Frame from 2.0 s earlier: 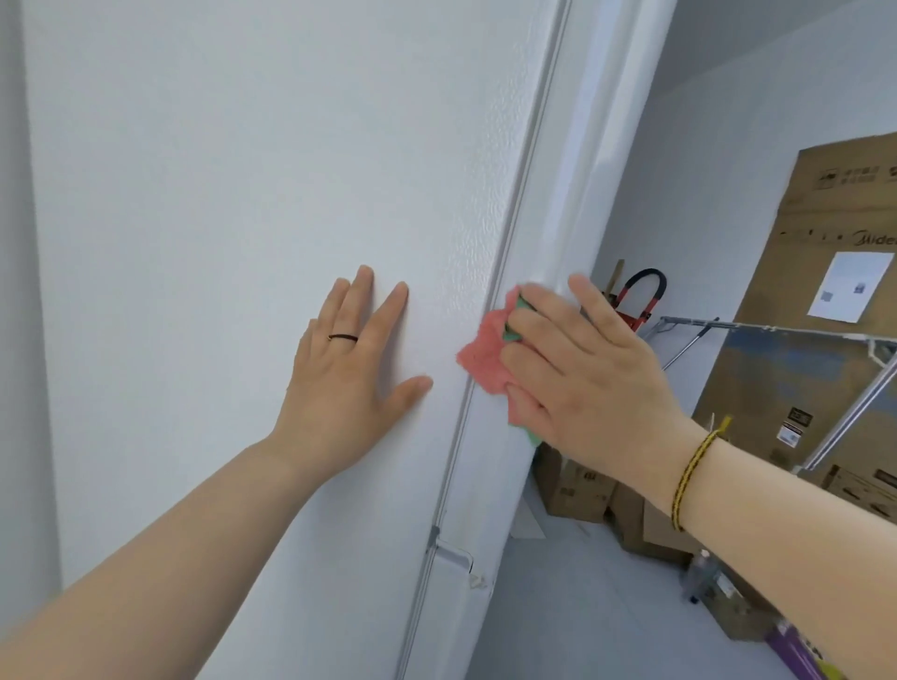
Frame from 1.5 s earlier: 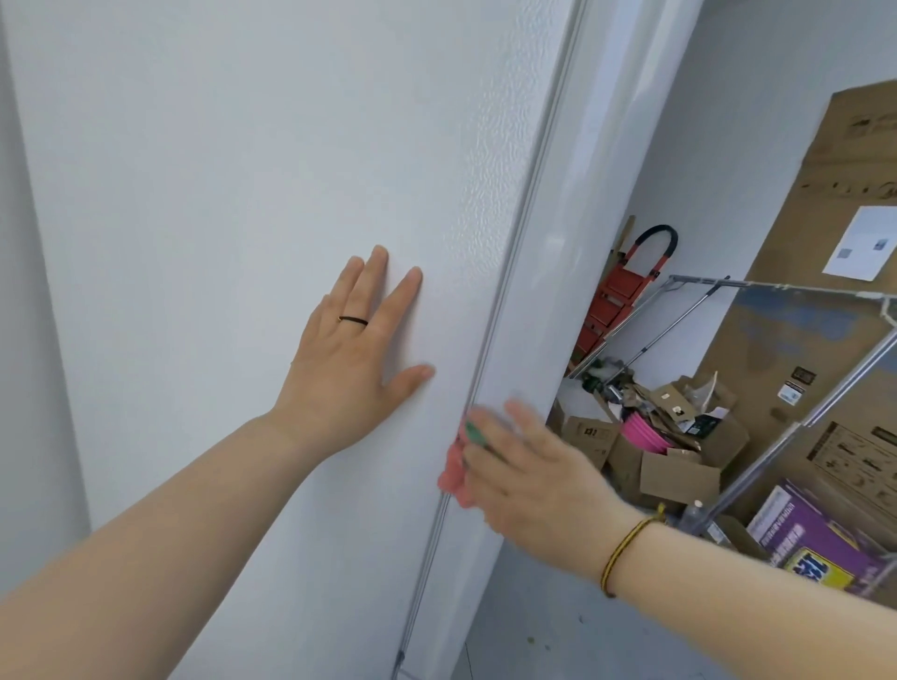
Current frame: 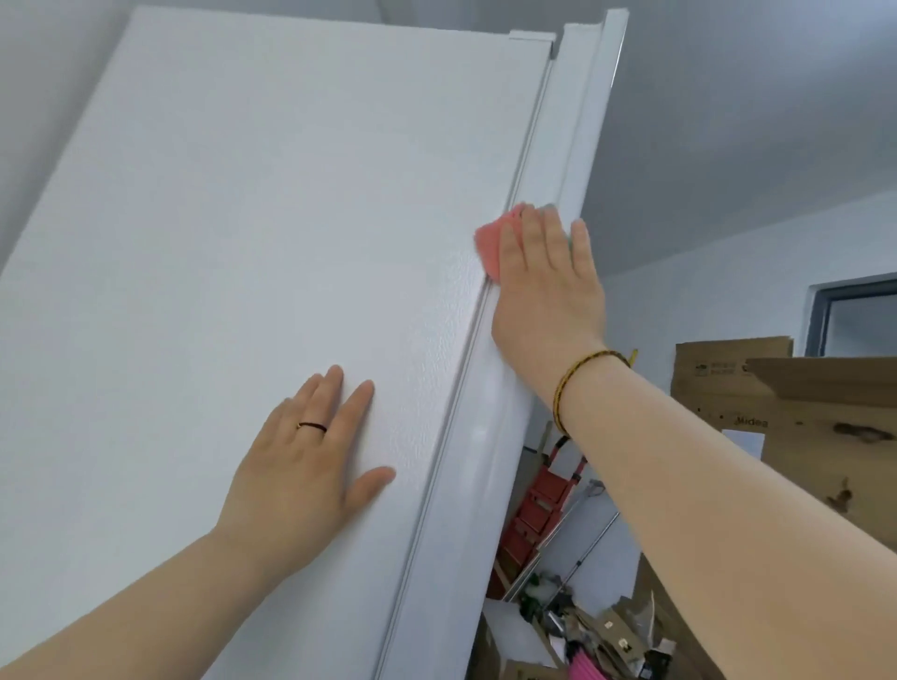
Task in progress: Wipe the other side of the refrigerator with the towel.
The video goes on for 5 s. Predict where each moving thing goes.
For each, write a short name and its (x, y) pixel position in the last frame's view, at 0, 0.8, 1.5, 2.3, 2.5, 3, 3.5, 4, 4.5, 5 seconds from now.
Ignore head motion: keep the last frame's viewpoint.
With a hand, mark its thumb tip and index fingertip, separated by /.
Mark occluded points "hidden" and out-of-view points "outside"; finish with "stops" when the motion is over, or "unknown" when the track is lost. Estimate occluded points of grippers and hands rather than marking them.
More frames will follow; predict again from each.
pink and green towel: (502, 244) (543, 102) (435, 546) outside outside outside outside outside outside outside
left hand: (393, 436)/(358, 390) (392, 433)/(361, 358) (379, 525)/(330, 422) outside outside outside outside outside outside outside
right hand: (520, 272)/(515, 192) (548, 135)/(561, 66) (457, 580)/(431, 532) outside outside outside outside outside outside outside

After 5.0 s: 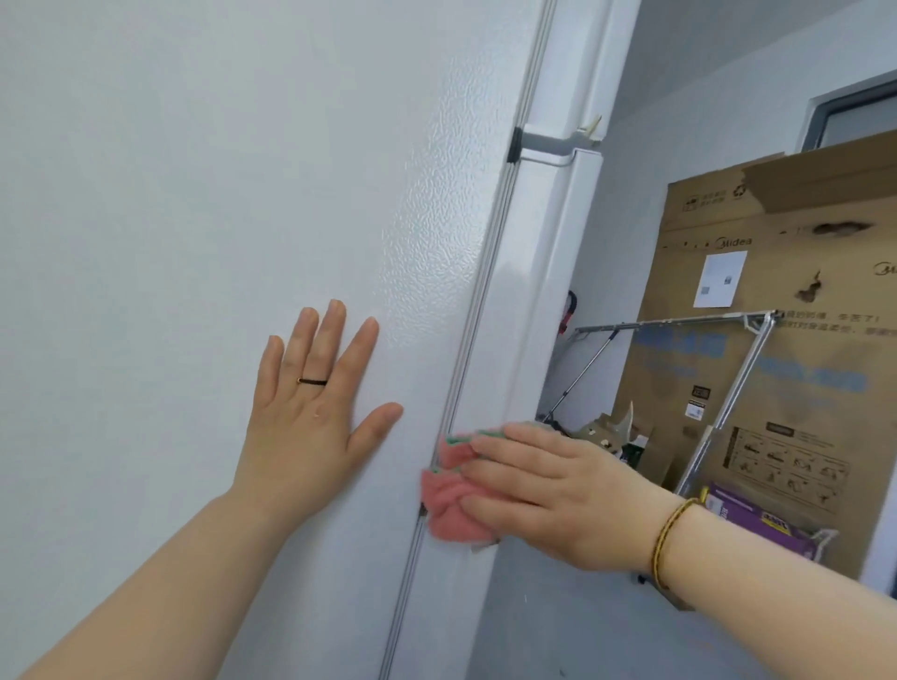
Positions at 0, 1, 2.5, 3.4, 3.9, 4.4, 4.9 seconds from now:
pink and green towel: (460, 494) (439, 546) outside outside (420, 659) (454, 592) (445, 526)
left hand: (394, 386)/(365, 315) (327, 599)/(292, 520) outside outside (336, 642)/(317, 570) (381, 567)/(362, 498) (378, 575)/(381, 502)
right hand: (496, 487)/(461, 481) (444, 554)/(438, 537) outside outside (459, 637)/(424, 628) (467, 563)/(459, 559) (475, 504)/(466, 519)

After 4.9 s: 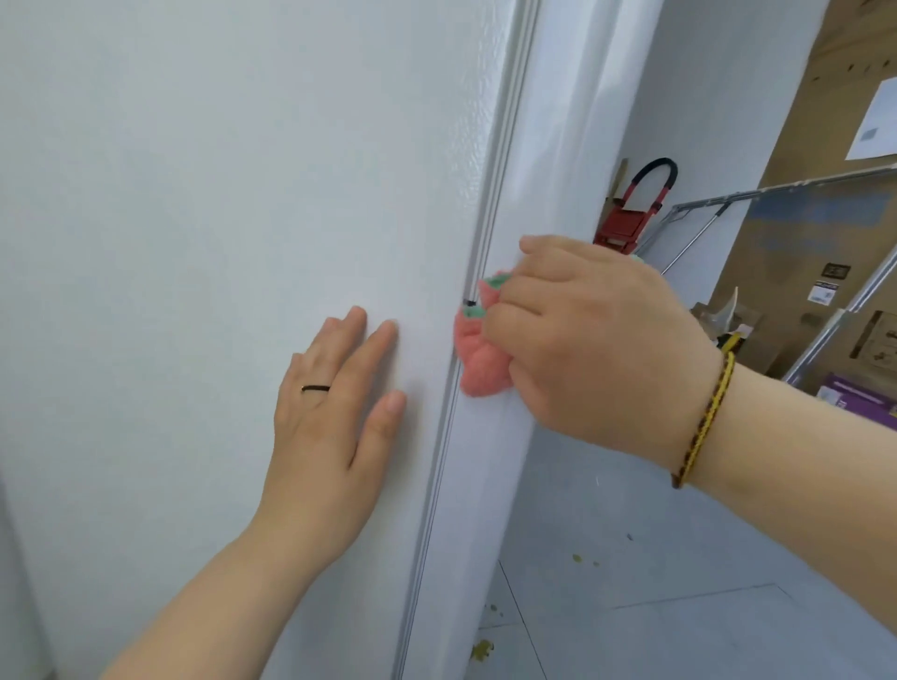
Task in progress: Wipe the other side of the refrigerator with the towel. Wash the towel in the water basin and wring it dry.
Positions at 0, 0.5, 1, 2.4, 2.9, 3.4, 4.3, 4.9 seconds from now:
pink and green towel: (485, 339) (358, 135) hidden hidden hidden hidden hidden hidden
left hand: (407, 386)/(410, 314) (260, 114)/(287, 114) unknown
right hand: (521, 309)/(513, 335) (400, 198)/(334, 121) unknown

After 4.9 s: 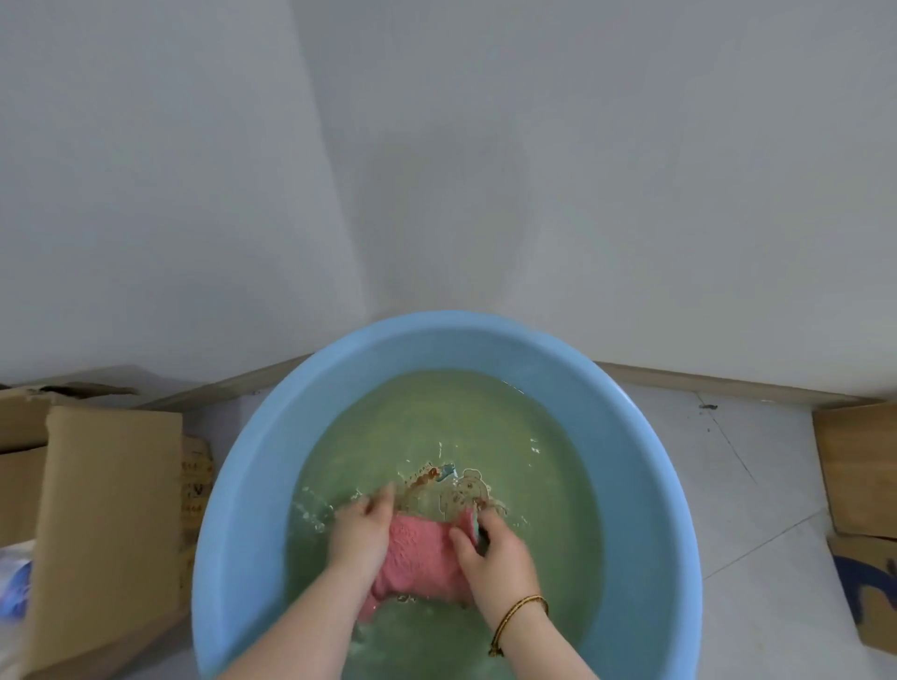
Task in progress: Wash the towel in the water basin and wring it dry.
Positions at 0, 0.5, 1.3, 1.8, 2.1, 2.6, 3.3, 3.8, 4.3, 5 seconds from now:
pink and green towel: (421, 558) (437, 529) (462, 652) (465, 579) (492, 551) (500, 574) (518, 559) (608, 609) outside (714, 628)
left hand: (388, 477)/(401, 507) (417, 477)/(439, 504) outside (459, 571)/(460, 559) (501, 545)/(508, 559) (491, 602)/(494, 609) (470, 540)/(485, 472) (605, 601)/(634, 590) outside (673, 566)/(658, 549)
right hand: (454, 518)/(460, 536) (415, 541)/(409, 506) (466, 560)/(462, 551) (435, 610)/(446, 618) (502, 540)/(502, 512) (472, 528)/(489, 521) (466, 588)/(504, 613) (583, 631)/(575, 612) (885, 679)/outside (752, 601)/(759, 592)

